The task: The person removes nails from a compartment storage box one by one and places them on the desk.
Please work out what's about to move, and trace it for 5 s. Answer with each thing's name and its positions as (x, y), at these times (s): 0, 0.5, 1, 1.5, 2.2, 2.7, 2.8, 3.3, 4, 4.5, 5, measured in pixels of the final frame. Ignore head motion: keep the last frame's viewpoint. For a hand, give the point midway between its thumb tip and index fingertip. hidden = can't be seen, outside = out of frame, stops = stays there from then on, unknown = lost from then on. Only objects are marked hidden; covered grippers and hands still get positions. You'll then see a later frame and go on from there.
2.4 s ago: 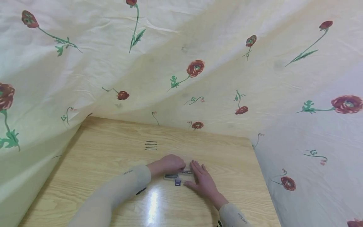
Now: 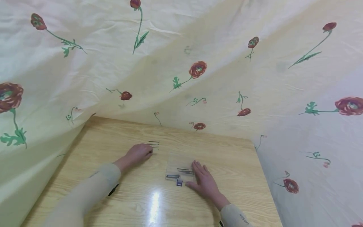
dark metal nail: hidden hidden hidden hidden hidden hidden hidden hidden (188, 170) (189, 170) (182, 163)
left hand: (157, 155) (158, 154) (158, 153) (159, 151) (176, 160) (186, 167) (187, 168) (188, 171) (188, 170) (188, 170) (185, 165)

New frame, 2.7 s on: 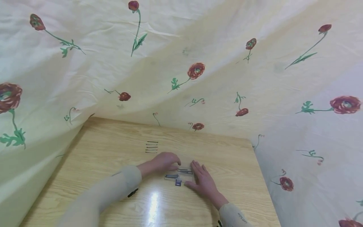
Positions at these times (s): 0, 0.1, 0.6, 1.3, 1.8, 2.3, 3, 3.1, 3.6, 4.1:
dark metal nail: hidden hidden hidden (188, 170) (188, 170) (182, 164) (153, 158) stops
left hand: (185, 167) (186, 168) (187, 171) (188, 170) (188, 170) (184, 165) (154, 159) stops

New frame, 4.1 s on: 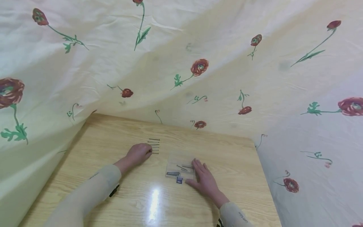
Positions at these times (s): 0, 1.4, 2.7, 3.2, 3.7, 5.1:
dark metal nail: hidden hidden hidden (186, 168) (187, 165) (155, 156)
left hand: (157, 154) (185, 164) (188, 169) (188, 168) (190, 166) (155, 157)

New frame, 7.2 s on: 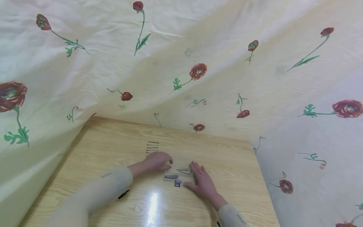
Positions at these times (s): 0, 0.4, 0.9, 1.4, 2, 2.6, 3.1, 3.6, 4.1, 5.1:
dark metal nail: hidden hidden hidden hidden hidden (183, 171) (180, 165) (156, 159) (148, 160) (151, 162)
left hand: (177, 166) (186, 169) (186, 171) (188, 171) (187, 172) (186, 172) (183, 166) (160, 160) (152, 163) (155, 163)

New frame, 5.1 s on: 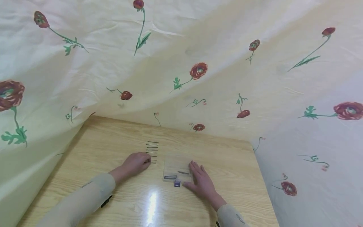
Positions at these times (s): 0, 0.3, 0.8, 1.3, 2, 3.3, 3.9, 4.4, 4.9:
dark metal nail: hidden hidden hidden hidden (184, 174) (184, 173) (184, 168) (161, 161) (150, 166)
left hand: (155, 164) (160, 162) (178, 165) (187, 171) (187, 174) (186, 173) (186, 169) (161, 162) (149, 168)

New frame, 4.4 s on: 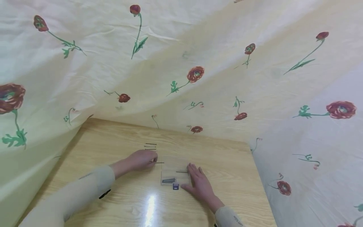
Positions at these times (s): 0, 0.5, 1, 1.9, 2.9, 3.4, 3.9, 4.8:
dark metal nail: (159, 163) (148, 168) (149, 167) (146, 166) (146, 166) (146, 166) (146, 166) hidden
left hand: (160, 164) (148, 170) (150, 168) (153, 166) (180, 169) (184, 174) stops

